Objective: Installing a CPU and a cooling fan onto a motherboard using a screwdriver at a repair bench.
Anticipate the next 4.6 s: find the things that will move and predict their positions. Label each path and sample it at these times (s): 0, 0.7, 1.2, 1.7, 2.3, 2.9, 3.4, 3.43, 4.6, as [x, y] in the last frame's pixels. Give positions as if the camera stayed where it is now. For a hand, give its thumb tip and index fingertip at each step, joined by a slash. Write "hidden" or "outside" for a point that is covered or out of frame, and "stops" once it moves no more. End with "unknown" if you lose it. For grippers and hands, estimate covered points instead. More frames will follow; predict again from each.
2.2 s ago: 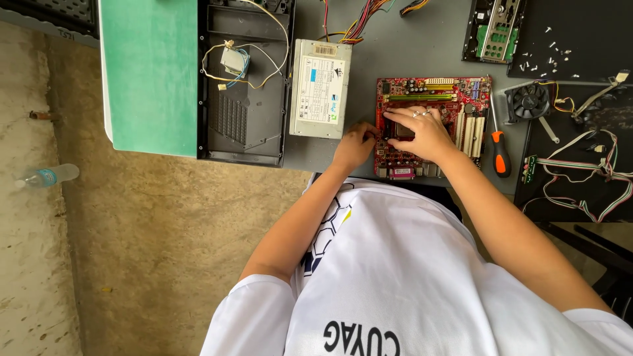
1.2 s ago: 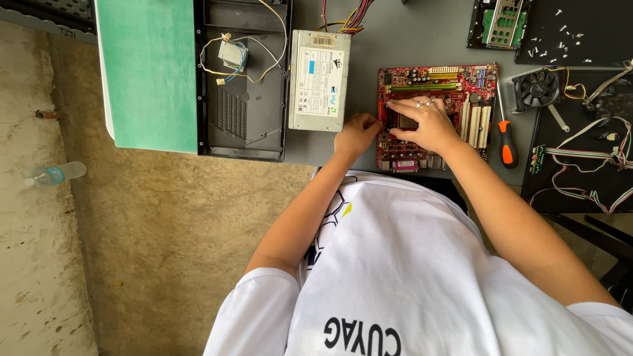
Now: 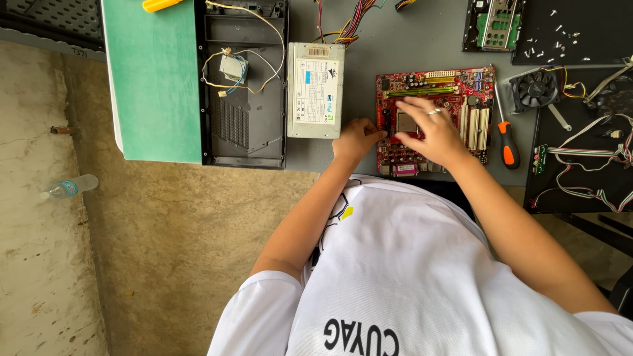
orange and black screwdriver: [505, 133] [514, 126] [509, 134] [460, 109] [455, 103] [456, 98] [461, 89] [464, 85] [431, 90]
left hand: [385, 135]/[374, 137] [387, 139]/[380, 110] [392, 138]/[388, 103] [390, 141]/[384, 109] [390, 142]/[385, 108] [390, 141]/[386, 106] [390, 142]/[386, 107] [390, 142]/[386, 107] [385, 143]/[381, 106]
right hand: [397, 136]/[398, 105] [508, 147]/[522, 141] [508, 136]/[543, 125] [443, 108]/[462, 92] [440, 105]/[458, 88] [442, 100]/[459, 82] [449, 86]/[467, 71] [452, 85]/[470, 69] [402, 91]/[440, 86]

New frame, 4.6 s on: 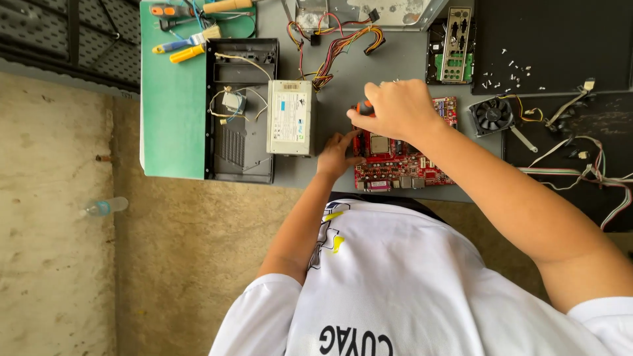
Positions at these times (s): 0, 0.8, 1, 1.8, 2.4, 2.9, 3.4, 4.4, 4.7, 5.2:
orange and black screwdriver: [363, 109] [377, 114] [377, 109] [371, 109] [368, 117] [367, 108] [370, 117] [370, 111] [377, 114] [381, 132]
left hand: [363, 162]/[357, 130] [379, 128]/[368, 112] [378, 128]/[371, 110] [373, 127]/[366, 81] [372, 136]/[368, 86] [378, 124]/[370, 78] [376, 151]/[376, 101] [363, 162]/[357, 134] stops
right hand: [349, 111]/[382, 108] [368, 117]/[385, 109] [378, 119]/[380, 97] [364, 118]/[381, 102] [363, 122]/[372, 110] [366, 123]/[374, 105] [370, 123]/[371, 108] [360, 116]/[371, 101] [379, 119]/[384, 100] [383, 134]/[387, 121]

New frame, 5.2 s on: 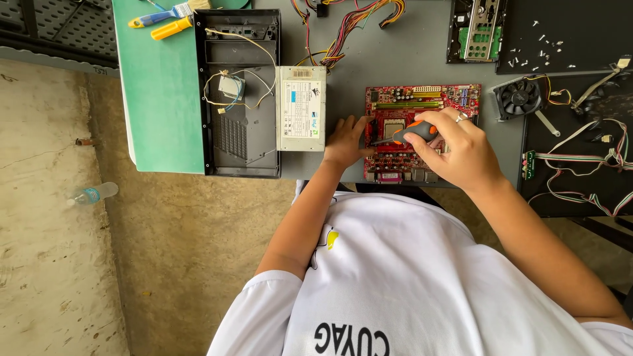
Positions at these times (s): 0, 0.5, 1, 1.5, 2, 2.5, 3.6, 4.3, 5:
orange and black screwdriver: [410, 133] [410, 133] [402, 144] [396, 131] [403, 131] [402, 130] [400, 140] [401, 148] [401, 141]
left hand: [375, 152]/[369, 120] [375, 151]/[370, 119] [374, 151]/[369, 117] [402, 144]/[407, 105] [410, 150]/[410, 84] [389, 144]/[405, 100] [371, 151]/[371, 118] stops
right hand: [412, 136]/[418, 121] [411, 134]/[416, 119] [392, 143]/[411, 133] [412, 134]/[408, 121] [402, 141]/[410, 121] [408, 139]/[416, 120] [402, 140]/[425, 138] [400, 156]/[404, 137] [401, 138]/[415, 128]

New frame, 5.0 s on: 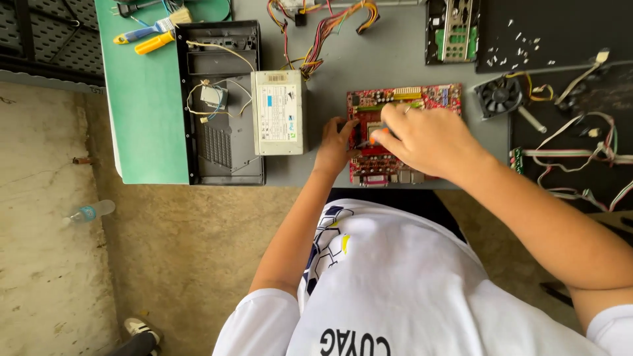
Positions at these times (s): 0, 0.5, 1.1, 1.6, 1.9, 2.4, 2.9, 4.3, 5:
orange and black screwdriver: [378, 136] [378, 142] [371, 148] [367, 151] [368, 147] [366, 132] [461, 149] [468, 150] [468, 150]
black CPU cooling fan: [498, 96] [498, 96] [498, 96] [498, 96] [498, 96] [498, 96] [498, 96] [496, 92] [379, 138]
left hand: [357, 153]/[355, 123] [358, 153]/[355, 120] [356, 150]/[354, 119] [354, 149]/[355, 120] [359, 150]/[355, 120] [359, 149]/[355, 120] [357, 146]/[357, 116] [350, 145]/[346, 143] [345, 148]/[342, 147]
right hand: [376, 133]/[392, 123] [377, 153]/[393, 136] [364, 156]/[385, 142] [362, 171]/[368, 132] [368, 161]/[373, 138] [359, 146]/[372, 127] [493, 158]/[505, 148] [472, 109]/[515, 69] [383, 162]/[378, 112]

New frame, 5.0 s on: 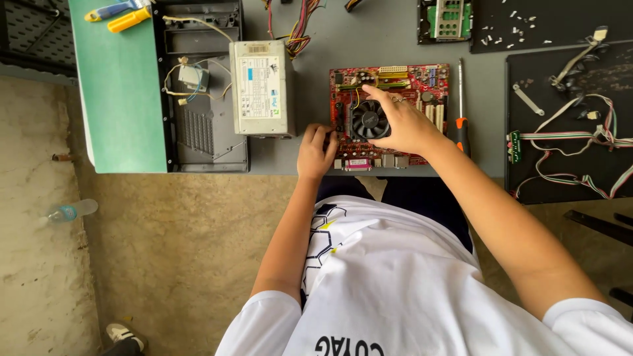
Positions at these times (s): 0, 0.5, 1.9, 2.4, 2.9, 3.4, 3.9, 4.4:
right hand: [374, 145]/[368, 90] [370, 143]/[370, 100] [405, 106]/[400, 100] [406, 116]/[399, 109] [417, 93]/[415, 89] [420, 94]/[418, 92] [425, 114]/[415, 109] [418, 128]/[403, 115]

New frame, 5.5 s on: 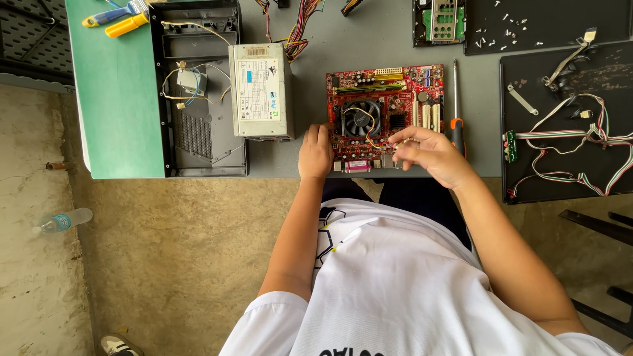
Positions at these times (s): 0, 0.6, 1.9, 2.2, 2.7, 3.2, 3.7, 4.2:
right hand: [400, 151]/[391, 139] [406, 139]/[401, 131] [396, 138]/[397, 136] [396, 144]/[399, 140] [389, 139]/[393, 141] [372, 145]/[382, 111] [362, 143]/[362, 102] [361, 141]/[364, 98]

